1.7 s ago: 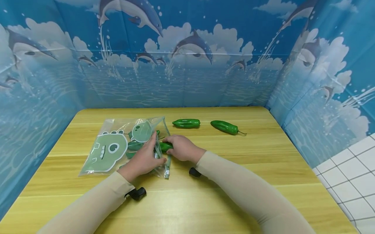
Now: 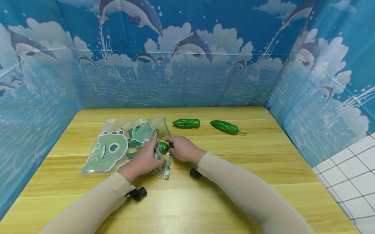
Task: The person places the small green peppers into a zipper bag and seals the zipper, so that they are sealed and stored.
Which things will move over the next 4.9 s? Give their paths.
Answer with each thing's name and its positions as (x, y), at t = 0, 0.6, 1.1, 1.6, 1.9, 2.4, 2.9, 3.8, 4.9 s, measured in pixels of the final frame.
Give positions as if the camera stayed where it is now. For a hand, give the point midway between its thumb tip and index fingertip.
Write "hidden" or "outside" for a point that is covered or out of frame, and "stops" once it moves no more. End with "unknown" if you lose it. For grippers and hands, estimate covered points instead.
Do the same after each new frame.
small green pepper: (159, 148) (157, 147) (156, 148) (153, 147) (150, 147) hidden hidden hidden hidden
right hand: (173, 145) (172, 147) (174, 150) (171, 150) (173, 149) (170, 149) (169, 149) (169, 149) (204, 119)

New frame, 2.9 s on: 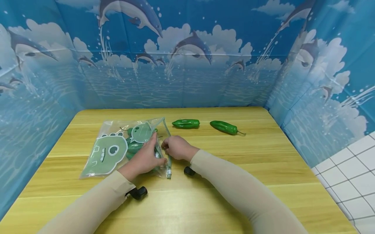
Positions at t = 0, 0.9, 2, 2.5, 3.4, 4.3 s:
right hand: (169, 149) (169, 150) (204, 119) unknown

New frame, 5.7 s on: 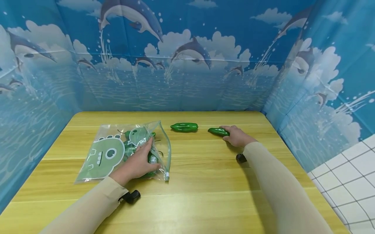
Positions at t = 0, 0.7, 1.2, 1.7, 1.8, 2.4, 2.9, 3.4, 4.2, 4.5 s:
small green pepper: (221, 133) (221, 131) (206, 124) (187, 132) (184, 136) (172, 147) (169, 151) (167, 153) (163, 154) (162, 154)
right hand: (227, 132) (226, 129) (214, 126) (196, 133) (193, 136) (182, 147) (177, 151) (174, 152) (169, 152) (168, 153)

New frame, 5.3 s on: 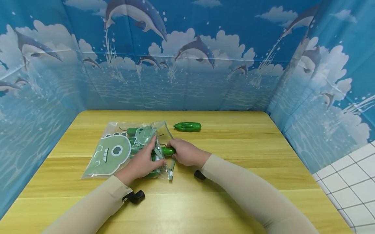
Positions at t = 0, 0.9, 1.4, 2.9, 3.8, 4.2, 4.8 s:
small green pepper: (165, 151) (164, 151) (164, 153) (159, 151) (157, 151) (155, 151) (152, 151)

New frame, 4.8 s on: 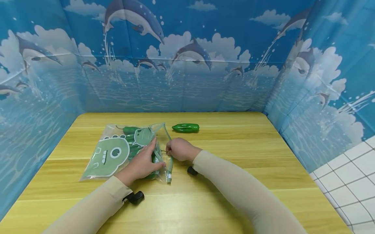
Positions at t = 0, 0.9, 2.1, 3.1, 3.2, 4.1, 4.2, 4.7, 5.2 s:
right hand: (173, 154) (183, 132) (192, 126) stops

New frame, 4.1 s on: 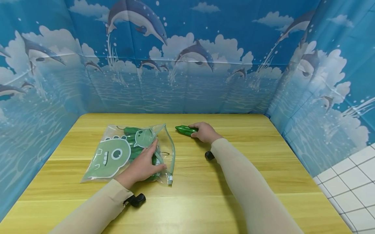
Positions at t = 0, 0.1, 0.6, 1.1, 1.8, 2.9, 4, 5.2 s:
small green pepper: (188, 131) (188, 131) (188, 131) (188, 129) (179, 140) (166, 154) (164, 153) (163, 154)
right hand: (195, 130) (195, 130) (195, 130) (196, 128) (186, 140) (173, 152) (172, 151) (170, 153)

